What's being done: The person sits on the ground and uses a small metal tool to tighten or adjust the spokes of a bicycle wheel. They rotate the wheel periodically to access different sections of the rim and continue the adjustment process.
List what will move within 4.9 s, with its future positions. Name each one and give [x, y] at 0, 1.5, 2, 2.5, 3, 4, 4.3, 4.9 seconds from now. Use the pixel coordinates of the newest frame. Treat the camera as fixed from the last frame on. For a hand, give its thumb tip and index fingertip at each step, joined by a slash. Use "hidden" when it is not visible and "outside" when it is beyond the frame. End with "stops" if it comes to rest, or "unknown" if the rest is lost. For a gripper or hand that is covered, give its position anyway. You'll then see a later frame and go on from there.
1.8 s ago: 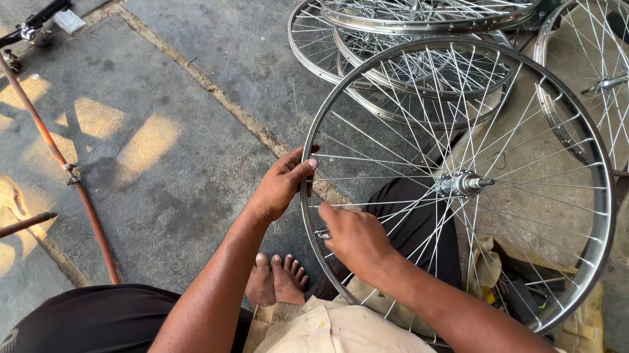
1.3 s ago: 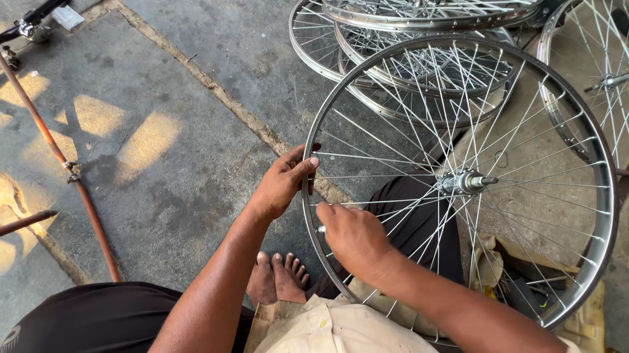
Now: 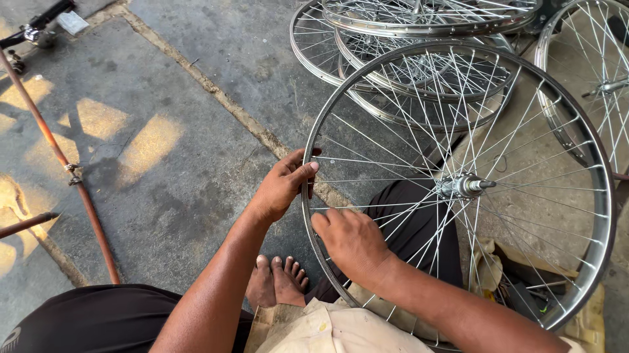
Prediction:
left hand: [318, 164]/[322, 153] [319, 165]/[316, 172] [318, 166]/[316, 171] [319, 165]/[317, 172] [321, 165]/[318, 171] [325, 164]/[323, 169] stops
right hand: [326, 236]/[325, 226] [332, 237]/[334, 218] [331, 241]/[331, 221] [332, 239]/[333, 220] [335, 245]/[340, 227] [337, 243]/[337, 214] [335, 239]/[341, 225] [337, 232]/[334, 212]

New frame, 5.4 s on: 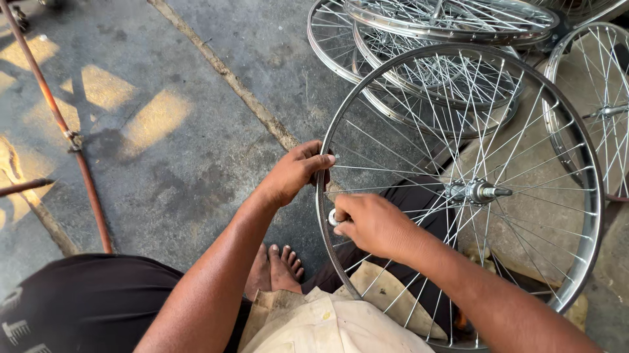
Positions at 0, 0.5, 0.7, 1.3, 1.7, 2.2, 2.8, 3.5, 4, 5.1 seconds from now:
small round metal spoke wrench: [336, 217] [348, 218] [334, 221] [338, 219] [340, 218] [328, 225] [330, 228] stops
right hand: [337, 235]/[344, 223] [355, 222]/[354, 211] [332, 207]/[343, 216] [344, 249]/[339, 243] [344, 226]/[342, 214] [329, 224]/[330, 216] [336, 245]/[339, 224] [331, 237]/[329, 215] [332, 235]/[329, 215] [334, 249]/[334, 225]

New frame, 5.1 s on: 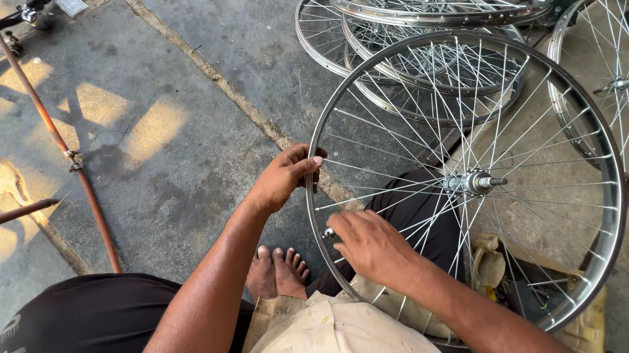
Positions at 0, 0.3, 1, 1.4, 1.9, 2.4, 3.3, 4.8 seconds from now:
small round metal spoke wrench: [329, 233] [341, 260] [340, 230] [341, 236] [345, 236] [345, 236] [345, 235] [339, 248]
left hand: [318, 159]/[324, 157] [319, 158]/[321, 154] [325, 157]/[327, 153] [330, 157]/[332, 151] [334, 156]/[336, 147] [335, 157]/[336, 146] [334, 156]/[336, 147] [325, 150]/[321, 163]
right hand: [336, 250]/[334, 226] [350, 266]/[346, 253] [344, 229]/[342, 220] [345, 245]/[344, 222] [350, 246]/[347, 217] [349, 242]/[344, 218] [351, 240]/[347, 217] [349, 258]/[341, 248]

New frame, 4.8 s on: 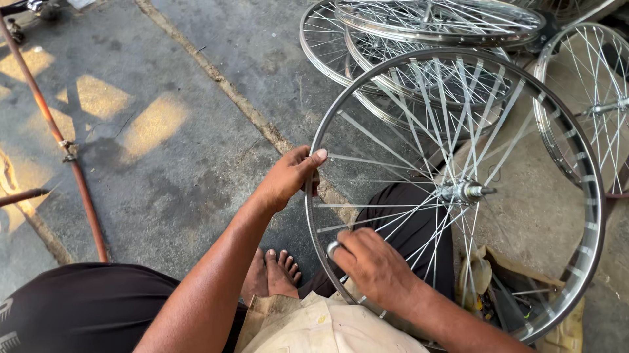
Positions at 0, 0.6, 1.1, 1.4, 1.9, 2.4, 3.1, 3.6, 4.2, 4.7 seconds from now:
left hand: [324, 154]/[319, 167] [323, 166]/[315, 169] [306, 148]/[312, 169] [304, 146]/[313, 167] [304, 147]/[313, 166] [304, 148]/[313, 167] [310, 147]/[320, 164] stops
right hand: [343, 260]/[335, 250] [342, 245]/[342, 241] [331, 259]/[330, 234] [330, 262]/[328, 242] [330, 264]/[328, 244] [328, 263]/[328, 245] [336, 266]/[337, 245] [334, 268]/[334, 241] [331, 264]/[331, 238] [332, 259]/[332, 239]

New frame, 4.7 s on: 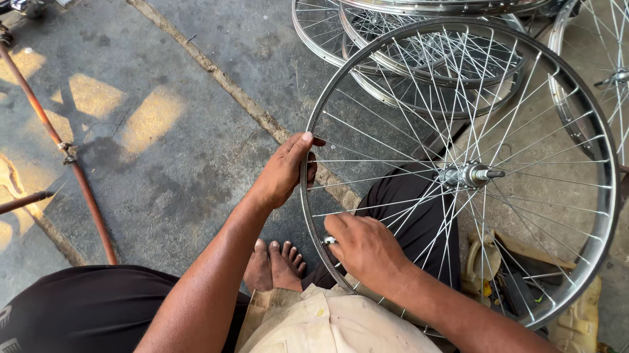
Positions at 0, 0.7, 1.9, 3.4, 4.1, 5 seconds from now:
left hand: [306, 134]/[323, 146] [307, 134]/[322, 146] [305, 137]/[319, 148] [321, 137]/[328, 145] [325, 135]/[331, 142] [320, 138]/[328, 145]
right hand: [334, 249]/[333, 230] [336, 248]/[327, 225] [336, 250]/[330, 231] [341, 246]/[343, 230] [346, 247]/[339, 218] [341, 242]/[338, 224]

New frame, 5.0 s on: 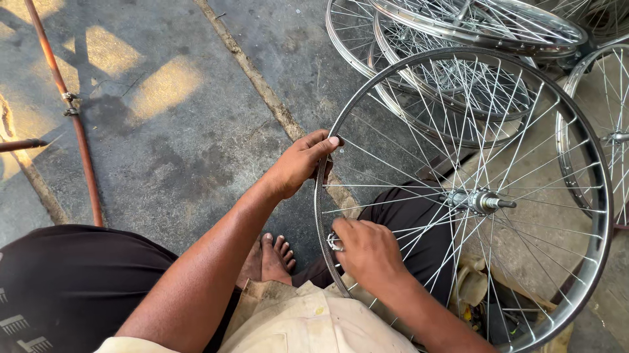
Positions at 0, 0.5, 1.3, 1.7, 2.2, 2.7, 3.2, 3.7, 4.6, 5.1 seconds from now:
right hand: [337, 246]/[338, 228] [339, 242]/[342, 228] [337, 255]/[337, 229] [338, 246]/[334, 237] [341, 241]/[341, 230] [339, 242]/[336, 235] [335, 250]/[339, 239] [346, 235]/[349, 232] [348, 265]/[345, 260] [347, 232]/[345, 226]

